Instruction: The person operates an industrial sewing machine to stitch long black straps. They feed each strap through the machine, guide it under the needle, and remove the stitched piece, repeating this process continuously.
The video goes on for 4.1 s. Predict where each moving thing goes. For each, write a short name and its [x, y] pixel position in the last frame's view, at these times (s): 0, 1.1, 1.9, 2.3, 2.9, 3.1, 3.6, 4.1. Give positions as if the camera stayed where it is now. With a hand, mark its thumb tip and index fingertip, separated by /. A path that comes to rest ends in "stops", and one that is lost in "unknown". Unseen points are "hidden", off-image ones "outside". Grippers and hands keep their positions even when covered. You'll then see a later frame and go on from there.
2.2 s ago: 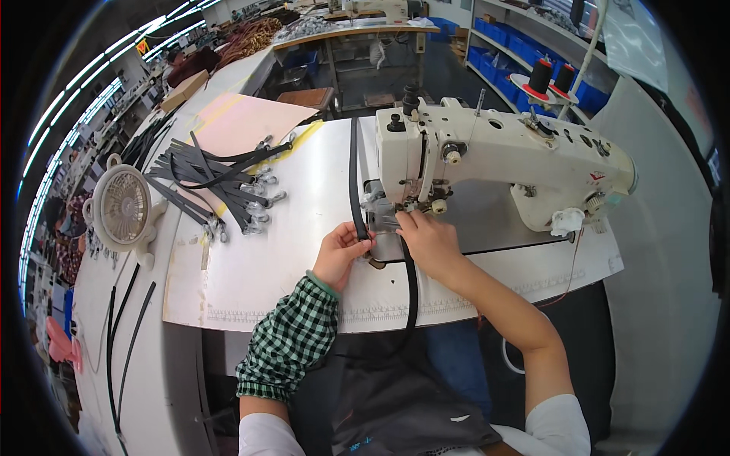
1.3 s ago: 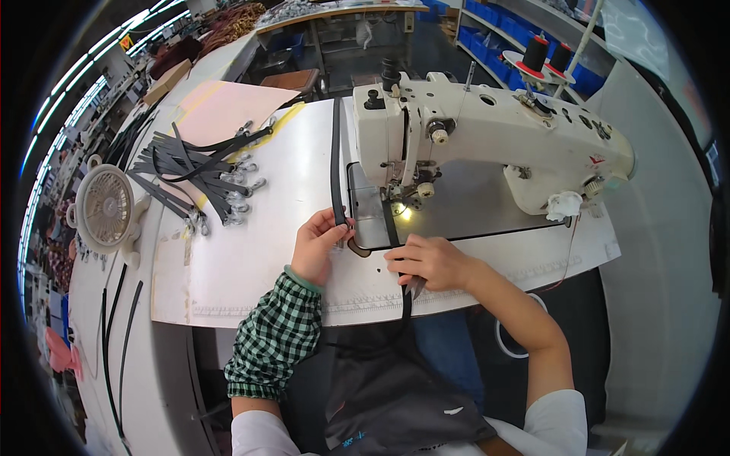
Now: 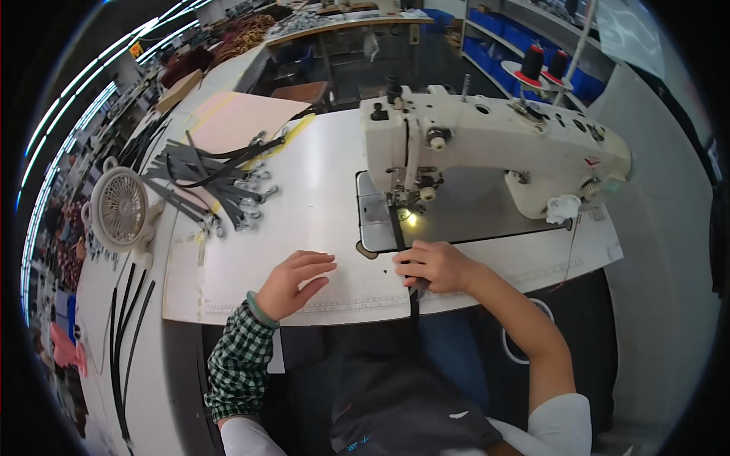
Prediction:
long black strap with clasp: [414, 302] [418, 246] [409, 234] [401, 235] [399, 229] [400, 231] [398, 223] [396, 210]
metal thread snips: [420, 290] [439, 288] [437, 287] [422, 289] [420, 291] [420, 293] [420, 265] [426, 255]
left hand: [320, 277]/[328, 262] [417, 247]/[413, 223] [409, 246]/[410, 220] [397, 247]/[400, 219] [397, 251]/[400, 222] [401, 254]/[401, 222] [394, 243]/[397, 228] [390, 230]/[394, 222]
right hand: [408, 282]/[409, 274] [424, 278]/[414, 270] [421, 279]/[414, 271] [414, 280]/[408, 275] [418, 281]/[409, 277] [421, 281]/[411, 277] [422, 257]/[416, 254] [425, 244]/[417, 239]

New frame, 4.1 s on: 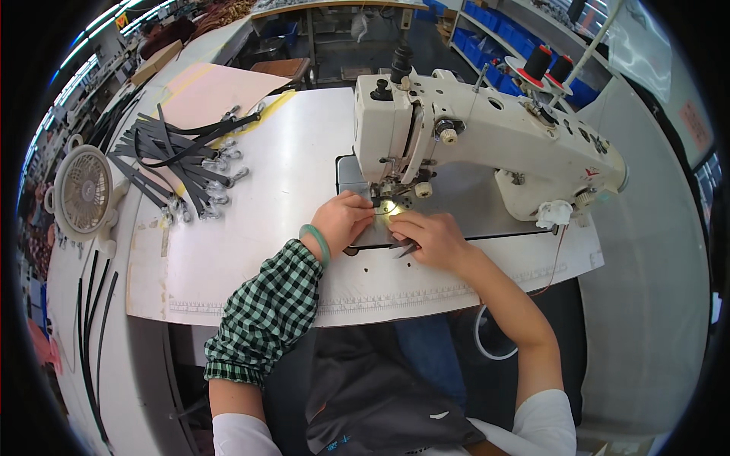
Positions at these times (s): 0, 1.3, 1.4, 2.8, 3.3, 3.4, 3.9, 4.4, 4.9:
long black strap with clasp: [375, 199] [367, 186] [370, 187] [287, 142] [285, 143] [285, 146] [285, 143] [283, 149] [280, 166]
left hand: [368, 220]/[373, 212] [361, 189]/[363, 186] [362, 188]/[365, 186] [363, 204]/[363, 198] [363, 201]/[361, 198] [361, 201]/[359, 198] [364, 198]/[361, 195] [360, 197]/[358, 194] [305, 207]/[302, 204]
right hand: [406, 237]/[398, 232] [626, 176]/[628, 176] [628, 166]/[631, 164] [623, 183]/[616, 183] [627, 170]/[622, 174] [622, 170]/[617, 176] [625, 177]/[617, 180] [622, 164]/[620, 170] [619, 180]/[612, 182]

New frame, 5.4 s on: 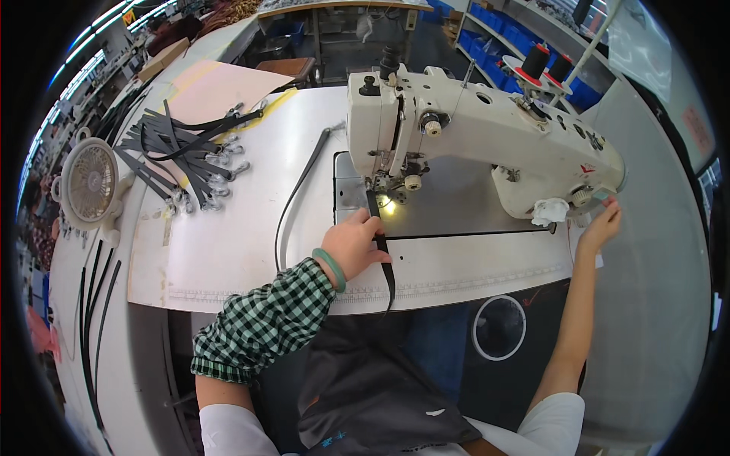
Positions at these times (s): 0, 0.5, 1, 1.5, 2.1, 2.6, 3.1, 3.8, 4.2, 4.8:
long black strap with clasp: [277, 253] [309, 317] [329, 328] [396, 323] [396, 305] [388, 295] [389, 296] [384, 250] [381, 229] [380, 217]
metal thread snips: hidden [404, 292] [401, 275] [400, 277] [403, 290] [401, 281] [403, 289] [401, 289] [405, 287] [407, 284]
left hand: [390, 257]/[382, 231] [381, 248]/[370, 208] [339, 273]/[308, 267] [381, 393]/[383, 375] [376, 374]/[370, 358] [365, 240]/[374, 221] [370, 237]/[372, 213] [370, 238]/[372, 212] [377, 239]/[380, 212] [378, 238]/[381, 211]
right hand: [609, 205]/[603, 200] [394, 291]/[387, 277] [389, 268]/[381, 258] [389, 270]/[383, 262] [393, 287]/[393, 280] [389, 277]/[385, 264] [390, 284]/[390, 275] [392, 283]/[389, 275] [393, 280]/[389, 272] [395, 277]/[389, 271]

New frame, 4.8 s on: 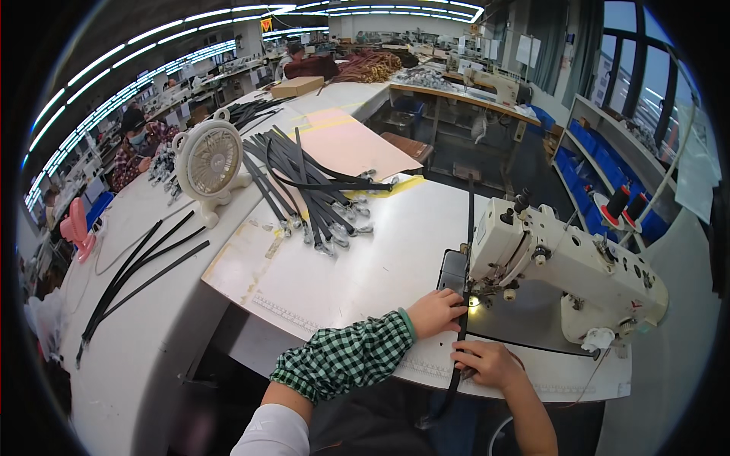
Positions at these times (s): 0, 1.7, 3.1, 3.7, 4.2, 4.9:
long black strap with clasp: [464, 313] [462, 320] [465, 294] stops
left hand: [455, 330]/[465, 309] [451, 326]/[461, 310] [453, 310]/[461, 302] stops
right hand: [460, 365]/[458, 358] [467, 360]/[461, 351] [674, 299]/[672, 304] [675, 298]/[675, 302] [670, 311]/[663, 316] [670, 314]/[664, 315]

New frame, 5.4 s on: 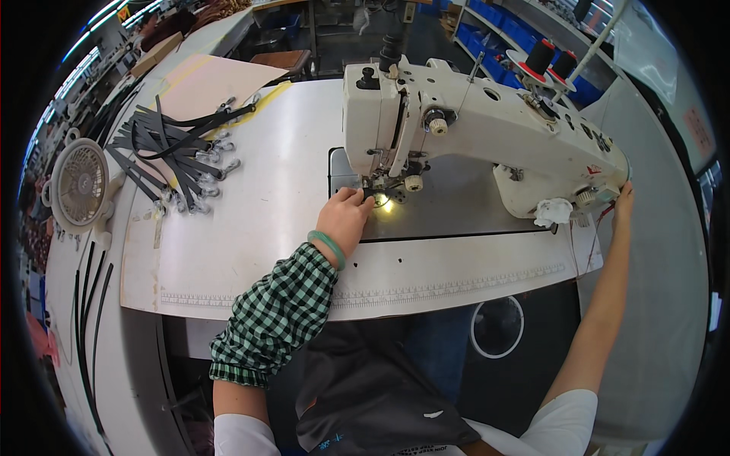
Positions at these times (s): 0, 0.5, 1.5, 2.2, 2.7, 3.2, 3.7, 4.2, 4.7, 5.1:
right hand: [628, 179]/[619, 182] [627, 180]/[620, 183] [624, 180]/[617, 184] [631, 169]/[630, 168] [630, 172]/[624, 179] [630, 168]/[623, 174] [629, 175]/[623, 180] [629, 168]/[626, 175] [626, 181]/[620, 184] [631, 185]/[623, 185]

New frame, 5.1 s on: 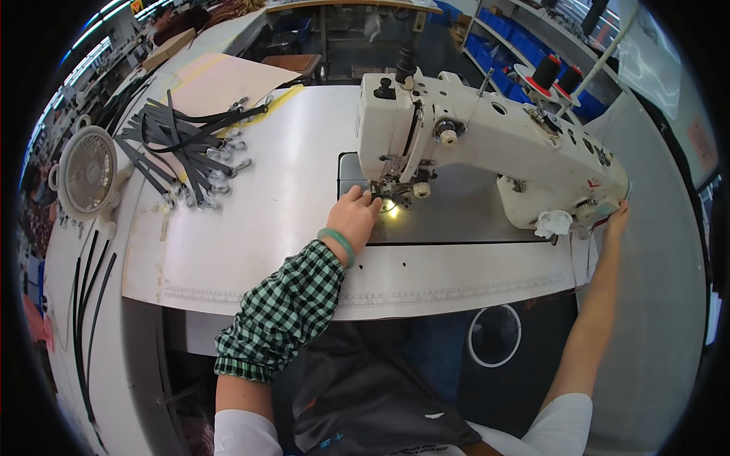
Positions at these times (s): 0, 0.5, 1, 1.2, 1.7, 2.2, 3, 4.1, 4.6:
long black strap with clasp: [375, 195] [373, 195] [368, 195] [373, 195] [365, 188] [338, 122] [341, 105] stops
long black strap with clasp: hidden hidden hidden hidden hidden hidden [234, 233] [359, 271] [352, 278]
left hand: [363, 216]/[377, 201] [360, 217]/[372, 205] [359, 218]/[370, 205] [367, 213]/[371, 207] [349, 214]/[361, 198] [340, 181]/[344, 169] [317, 303]/[317, 296] [343, 227]/[352, 199] [358, 230]/[361, 213]
right hand: [626, 196]/[619, 197] [625, 181]/[623, 186] [624, 189]/[618, 192] [620, 197]/[612, 198] [621, 188]/[618, 189] [624, 195]/[621, 192] [404, 282]/[390, 277] [418, 314]/[420, 310] [617, 213]/[612, 208]

